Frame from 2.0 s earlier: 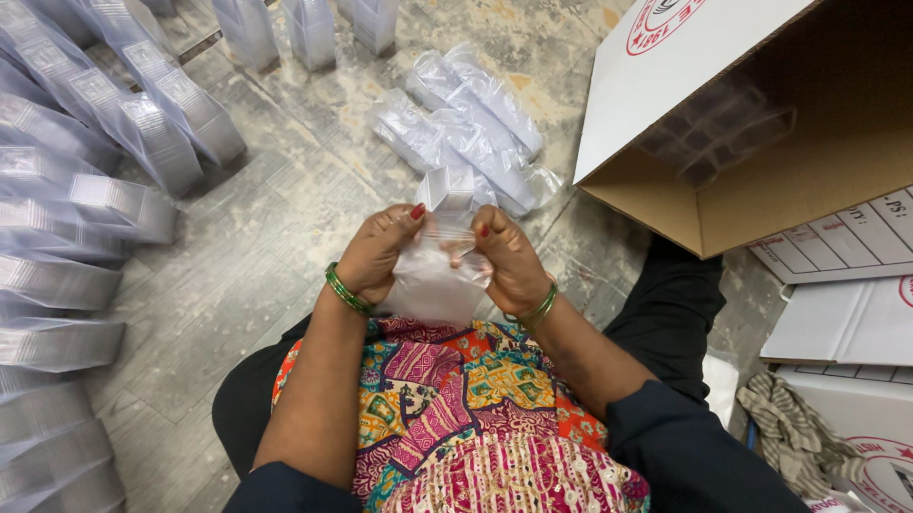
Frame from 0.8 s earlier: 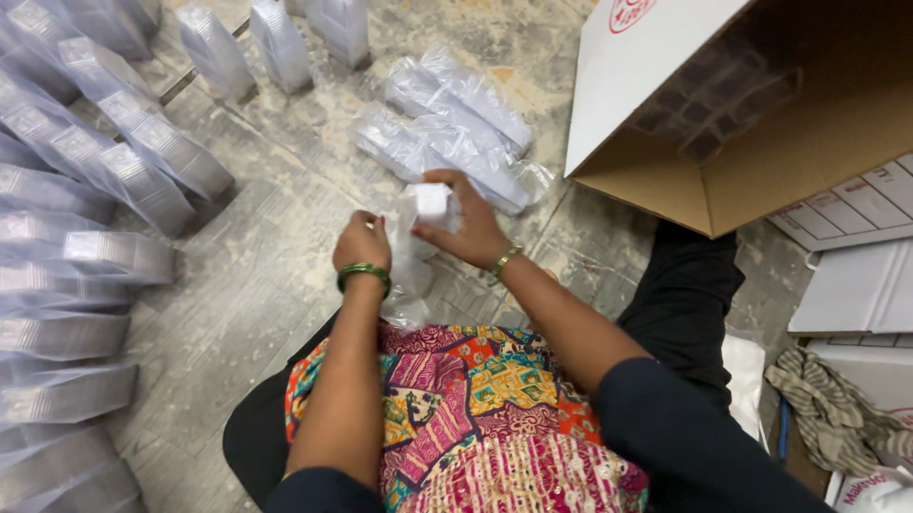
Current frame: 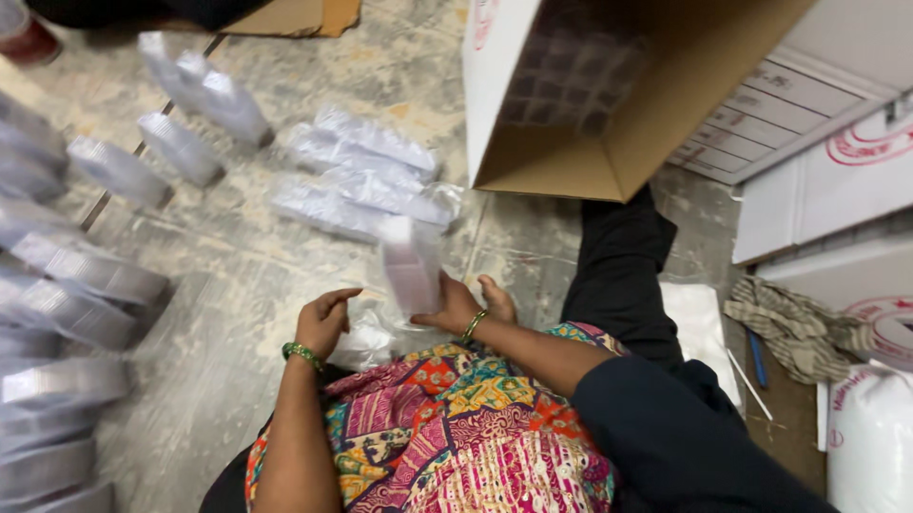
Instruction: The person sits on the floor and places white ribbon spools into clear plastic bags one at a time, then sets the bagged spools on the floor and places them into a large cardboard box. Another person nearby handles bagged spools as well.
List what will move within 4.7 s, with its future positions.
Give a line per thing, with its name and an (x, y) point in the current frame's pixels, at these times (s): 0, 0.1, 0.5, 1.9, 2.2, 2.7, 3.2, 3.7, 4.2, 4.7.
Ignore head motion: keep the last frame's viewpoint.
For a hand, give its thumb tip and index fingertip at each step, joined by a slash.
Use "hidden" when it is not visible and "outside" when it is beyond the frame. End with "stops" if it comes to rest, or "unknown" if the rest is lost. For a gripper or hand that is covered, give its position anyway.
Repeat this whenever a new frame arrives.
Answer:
empty clear plastic bags: (365, 339) (362, 341) (386, 324) (364, 310) (376, 305) (377, 316) (332, 310) (349, 305) (375, 306) (350, 331)
white spool stack in clear bag: (411, 266) (441, 251) (395, 268) (562, 74) hidden hidden hidden hidden hidden hidden
pair of bagged white spool stacks: (357, 201) (357, 201) (357, 201) (357, 201) (357, 201) (357, 201) (384, 212) (412, 233) (393, 243) (384, 265)
left hand: (345, 300)/(360, 289) (345, 304)/(358, 296) (363, 298)/(352, 275) (338, 283)/(341, 279) (352, 279)/(353, 279) (355, 280)/(353, 279) (307, 277)/(300, 279) (312, 279)/(302, 277) (341, 274)/(325, 240) (313, 283)/(298, 253)
right hand: (414, 322)/(426, 267) (438, 306)/(454, 260) (423, 296)/(431, 245) (520, 153)/(558, 129) (539, 29)/(573, 12) (524, 139)/(529, 145) (296, 228)/(260, 183) (367, 253)/(364, 204) (421, 248)/(432, 207) (434, 291)/(401, 226)

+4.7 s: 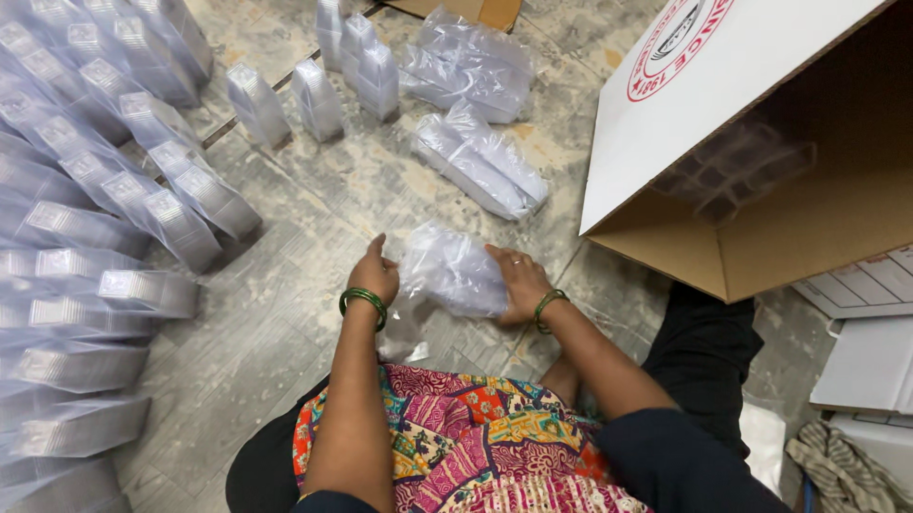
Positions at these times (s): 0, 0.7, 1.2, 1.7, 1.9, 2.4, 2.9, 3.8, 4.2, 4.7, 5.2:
empty clear plastic bags: (404, 328) (431, 334) (450, 357) (624, 370) (644, 275) (617, 159) (439, 340) (451, 348) (461, 346) (438, 305) (437, 332)
pair of bagged white spool stacks: (454, 274) (455, 285) (467, 308) (602, 266) (690, 241) (723, 92) hidden hidden hidden hidden hidden
pair of bagged white spool stacks: (479, 164) (479, 164) (479, 164) (479, 164) (479, 164) (479, 164) (479, 164) (479, 164) (479, 164) (460, 227) (462, 287)
left hand: (386, 269)/(381, 234) (412, 295)/(409, 280) (429, 327)/(419, 304) (614, 314)/(617, 272) (731, 305)/(754, 274) (738, 150)/(764, 124) (479, 357)/(477, 342) (472, 362)/(465, 359) (445, 295)/(431, 286) (415, 242)/(381, 228) (421, 277)/(383, 263)
right hand: (496, 318)/(489, 244) (477, 244)/(505, 235) (494, 263)/(498, 288) (671, 261)/(641, 249) (692, 272)/(684, 251) (774, 109)/(788, 106) (767, 117)/(779, 116) (656, 131)/(662, 126) (681, 136)/(687, 133) (465, 258)/(486, 193) (466, 327)/(472, 260)

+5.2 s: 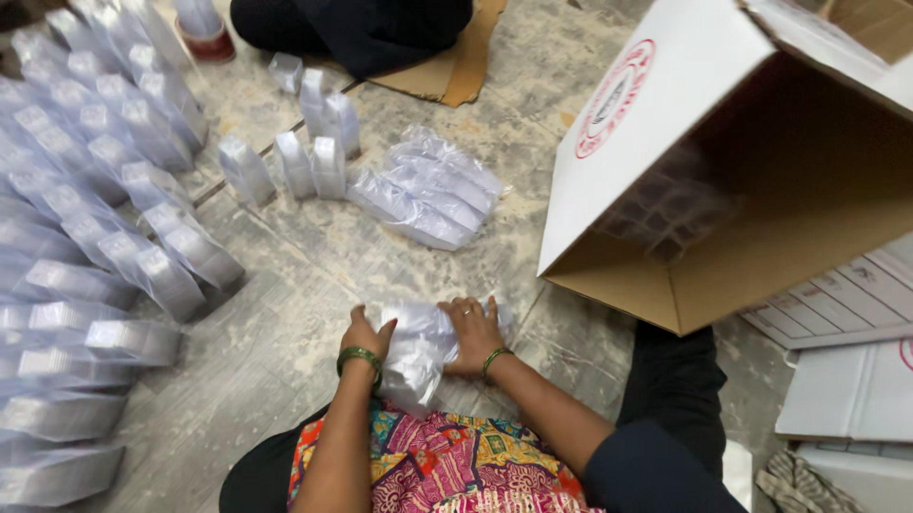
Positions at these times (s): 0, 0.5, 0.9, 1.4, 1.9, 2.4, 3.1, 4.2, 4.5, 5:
empty clear plastic bags: (411, 373) (424, 397) (427, 399) (424, 399) (434, 392) (588, 331) (591, 217) (385, 320) (391, 307) (388, 385)
pair of bagged white spool stacks: (435, 329) (457, 351) (459, 356) (458, 368) (479, 366) (648, 329) (701, 229) hidden hidden hidden
pair of bagged white spool stacks: (417, 205) (417, 205) (417, 205) (417, 205) (417, 205) (417, 205) (417, 205) (417, 205) (407, 232) (422, 350)
pair of bagged white spool stacks: (445, 167) (445, 167) (445, 167) (445, 167) (445, 167) (445, 167) (445, 167) (438, 160) (438, 188) (412, 285)
left hand: (395, 320)/(360, 308) (412, 345)/(399, 353) (415, 349)/(399, 356) (416, 347)/(399, 354) (422, 339)/(405, 338) (634, 385)/(649, 362) (670, 242)/(693, 226) (370, 285)/(345, 275) (360, 277)/(325, 269) (374, 337)/(348, 333)
right hand: (439, 368)/(444, 303) (475, 307)/(503, 288) (476, 333)/(503, 313) (490, 405)/(505, 328) (488, 383)/(502, 336) (628, 296)/(604, 276) (712, 245)/(697, 229) (384, 156)/(416, 105) (382, 208)/(397, 153) (411, 285)/(432, 249)

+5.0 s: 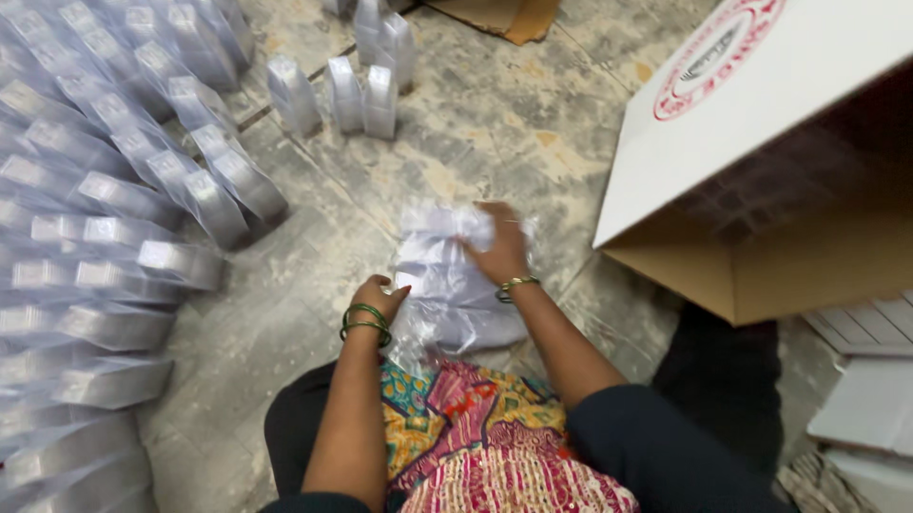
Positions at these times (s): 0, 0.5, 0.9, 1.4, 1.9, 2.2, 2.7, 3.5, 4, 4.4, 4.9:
empty clear plastic bags: (419, 335) (427, 334) (439, 342) (448, 350) (539, 378) (694, 358) (732, 272) (417, 283) (428, 283) (458, 330) (473, 353)
pair of bagged white spool stacks: (459, 306) (463, 303) (466, 320) (475, 327) (589, 307) (740, 226) (779, 156) hidden hidden hidden hidden
pair of bagged white spool stacks: (456, 239) (466, 241) (466, 241) (466, 241) (466, 241) (466, 241) (466, 241) (457, 239) (456, 245) (488, 286) (512, 317)
left hand: (410, 287)/(384, 278) (423, 278)/(411, 286) (428, 286)/(418, 290) (434, 296)/(422, 300) (531, 321)/(524, 314) (695, 277)/(683, 251) (747, 180)/(741, 151) (397, 231)/(359, 214) (425, 239)/(399, 224) (452, 267)/(437, 270) (463, 302)/(445, 297)
right hand: (456, 239)/(480, 203) (502, 256)/(515, 265) (499, 292)/(531, 289) (514, 299)/(514, 301) (634, 271)/(643, 266) (787, 155)/(799, 141) (759, 83)/(788, 44) (490, 291)/(500, 212) (495, 283)/(494, 221) (509, 258)/(540, 244) (541, 271)/(538, 281)

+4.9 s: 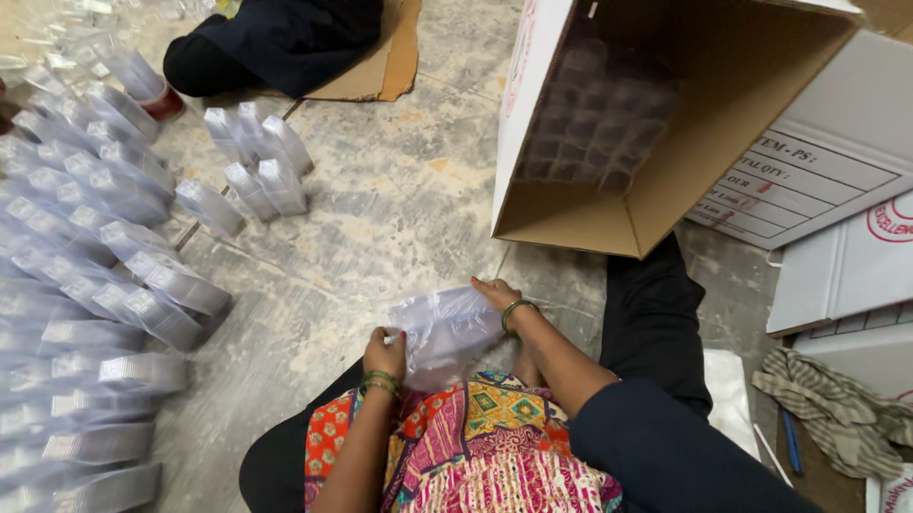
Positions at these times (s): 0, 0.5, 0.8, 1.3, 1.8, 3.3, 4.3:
empty clear plastic bags: (431, 368) (470, 360) (528, 261) (528, 203) (440, 360) (436, 363) (470, 351)
pair of bagged white spool stacks: (449, 322) (551, 310) (629, 223) (610, 160) hidden hidden hidden
single bagged white spool stack: hidden hidden hidden hidden hidden (362, 147) (406, 230)
single bagged white spool stack: hidden hidden hidden hidden hidden (383, 133) (429, 226)
left hand: (405, 325)/(391, 327) (556, 367)/(559, 338) (615, 303)/(628, 270) (604, 229)/(614, 186) (423, 338)/(416, 338) (433, 337)/(425, 336) (477, 316)/(474, 334)
right hand: (463, 274)/(472, 285) (543, 256)/(510, 259) (620, 151)/(586, 143) (627, 151)/(607, 148) (624, 141)/(624, 140) (674, 87)/(680, 86) (370, 227)/(360, 174)

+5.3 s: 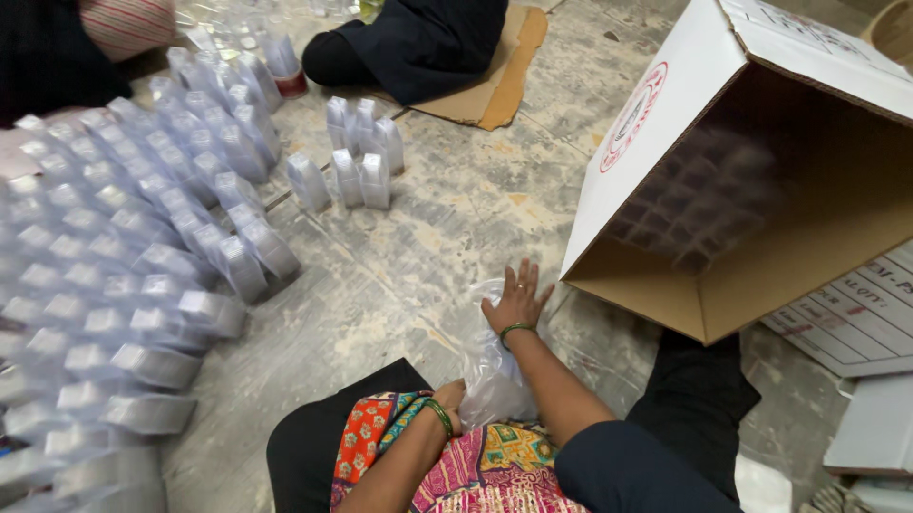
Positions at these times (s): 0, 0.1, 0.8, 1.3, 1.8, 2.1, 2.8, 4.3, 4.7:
empty clear plastic bags: (492, 399) (491, 397) (470, 394) (466, 388) (475, 401) (481, 408) (494, 426) hidden (623, 178)
single bagged white spool stack: (488, 339) (491, 349) (473, 337) (490, 378) (662, 313) (722, 207) hidden hidden hidden
single bagged white spool stack: (514, 349) (521, 349) (532, 327) (532, 327) (532, 327) (532, 327) (531, 349) (628, 395) (786, 180)
left hand: (478, 375)/(495, 384) (481, 373)/(497, 380) (443, 356)/(470, 371) (446, 316)/(469, 321) (685, 232)/(672, 219) (767, 174)/(760, 162) (509, 397)/(505, 413) (557, 341)/(577, 323) (735, 148)/(733, 147)
right hand: (480, 300)/(508, 262) (478, 304)/(493, 268) (464, 331)/(467, 298) (500, 429)/(529, 377) (666, 370)/(719, 362) (730, 214)/(783, 197) (502, 338)/(521, 294) (608, 430)/(654, 417) (748, 199)/(806, 171)

